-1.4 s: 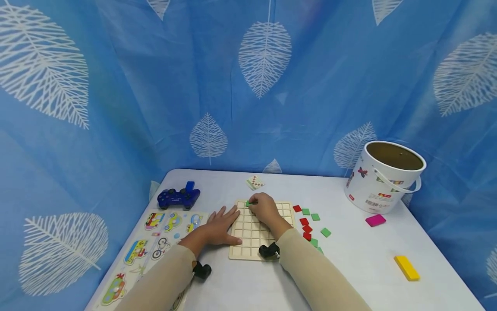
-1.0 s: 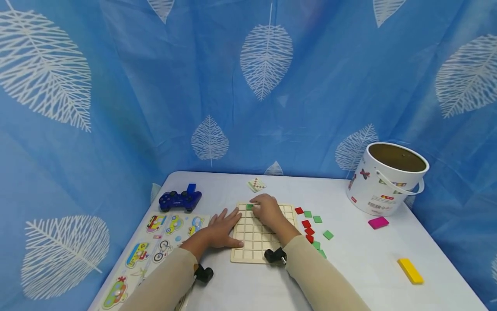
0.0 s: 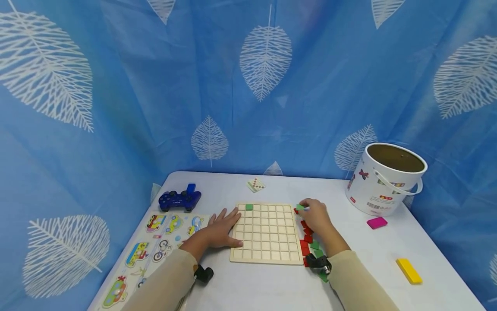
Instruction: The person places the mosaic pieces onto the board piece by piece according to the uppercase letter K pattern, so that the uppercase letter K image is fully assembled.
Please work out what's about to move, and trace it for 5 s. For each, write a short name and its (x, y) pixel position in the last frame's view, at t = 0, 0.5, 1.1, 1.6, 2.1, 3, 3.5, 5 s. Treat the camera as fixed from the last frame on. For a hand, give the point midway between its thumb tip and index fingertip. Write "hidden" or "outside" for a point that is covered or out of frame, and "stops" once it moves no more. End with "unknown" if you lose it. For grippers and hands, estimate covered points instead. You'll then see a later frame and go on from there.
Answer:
green square tile: (301, 207) (249, 213) stops
green square tile: (317, 219) (317, 219) (317, 219) (317, 219) (306, 210) (249, 220) stops
green square tile: (327, 235) (327, 235) (327, 235) (327, 235) (327, 235) (327, 235) hidden (248, 227)
right hand: (299, 210) (249, 216) (281, 208) (317, 222) (303, 213) (252, 221) (319, 227) (249, 231)

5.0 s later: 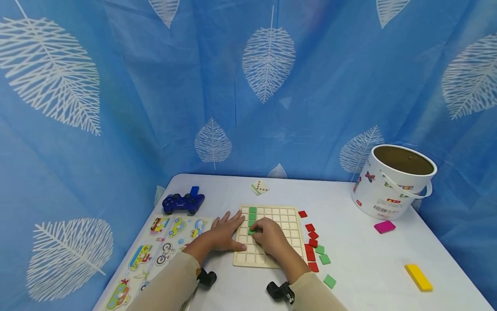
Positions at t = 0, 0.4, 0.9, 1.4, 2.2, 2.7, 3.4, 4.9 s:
green square tile: (320, 250) (320, 250) (320, 250) (321, 250) (256, 241) stops
green square tile: (325, 259) (325, 259) (325, 259) (325, 259) (325, 259) (325, 259) hidden (254, 249)
right hand: (252, 235) (252, 234) (320, 239) (320, 252) (256, 244) (253, 245) (290, 238) (257, 254)

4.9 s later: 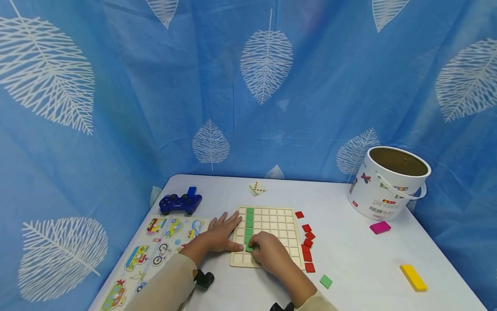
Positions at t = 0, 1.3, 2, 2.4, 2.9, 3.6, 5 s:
green square tile: (326, 282) (326, 282) (304, 262) (250, 257) stops
red square tile: (310, 236) (310, 236) (310, 236) (310, 236) (310, 236) hidden (264, 229)
right hand: (253, 252) (324, 280) (305, 266) (251, 263) (251, 264) (291, 229) (267, 229)

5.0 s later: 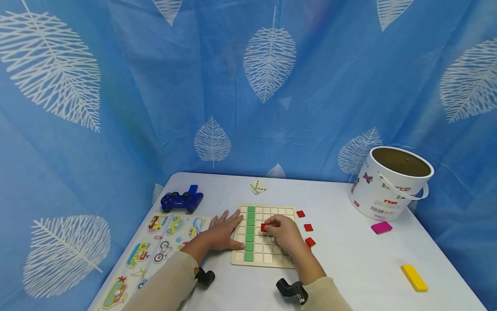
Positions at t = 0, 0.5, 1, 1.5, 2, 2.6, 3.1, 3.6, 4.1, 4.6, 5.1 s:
red square tile: (308, 227) (308, 227) (308, 227) (308, 227) (309, 227) (275, 222) (268, 223) stops
red square tile: (301, 213) (301, 213) (301, 213) (301, 213) (301, 213) (301, 213) (301, 213) (301, 213) (301, 213) (299, 209) (275, 215)
right hand: (268, 228) (261, 231) (266, 229) (312, 230) (310, 231) (277, 222) (269, 226) (303, 213) (303, 216) (299, 213) (278, 217)

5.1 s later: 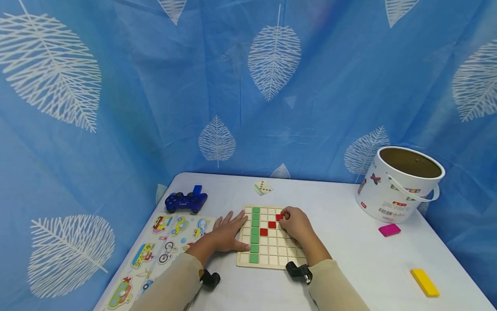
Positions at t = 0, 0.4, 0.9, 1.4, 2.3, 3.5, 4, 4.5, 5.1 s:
red square tile: (316, 244) (316, 244) (316, 244) (319, 240) (287, 212) stops
red square tile: (314, 250) (314, 250) (314, 250) (314, 250) (314, 250) (314, 250) (310, 240) (274, 243) (273, 241)
right hand: (282, 219) (283, 217) (313, 245) (320, 244) (289, 215) (320, 248) (309, 243) (276, 247) (276, 246)

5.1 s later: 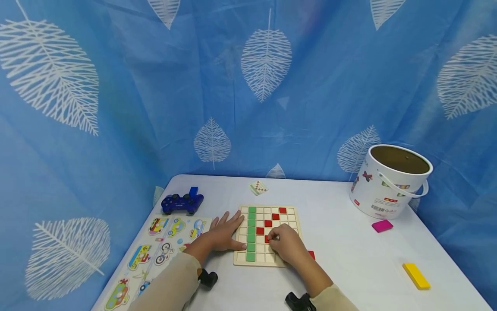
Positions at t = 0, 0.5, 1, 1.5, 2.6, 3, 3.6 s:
red square tile: (312, 255) (312, 255) (315, 244) (283, 243) (279, 249) stops
right hand: (272, 244) (311, 248) (316, 248) (286, 246) (292, 248) (315, 273) unknown

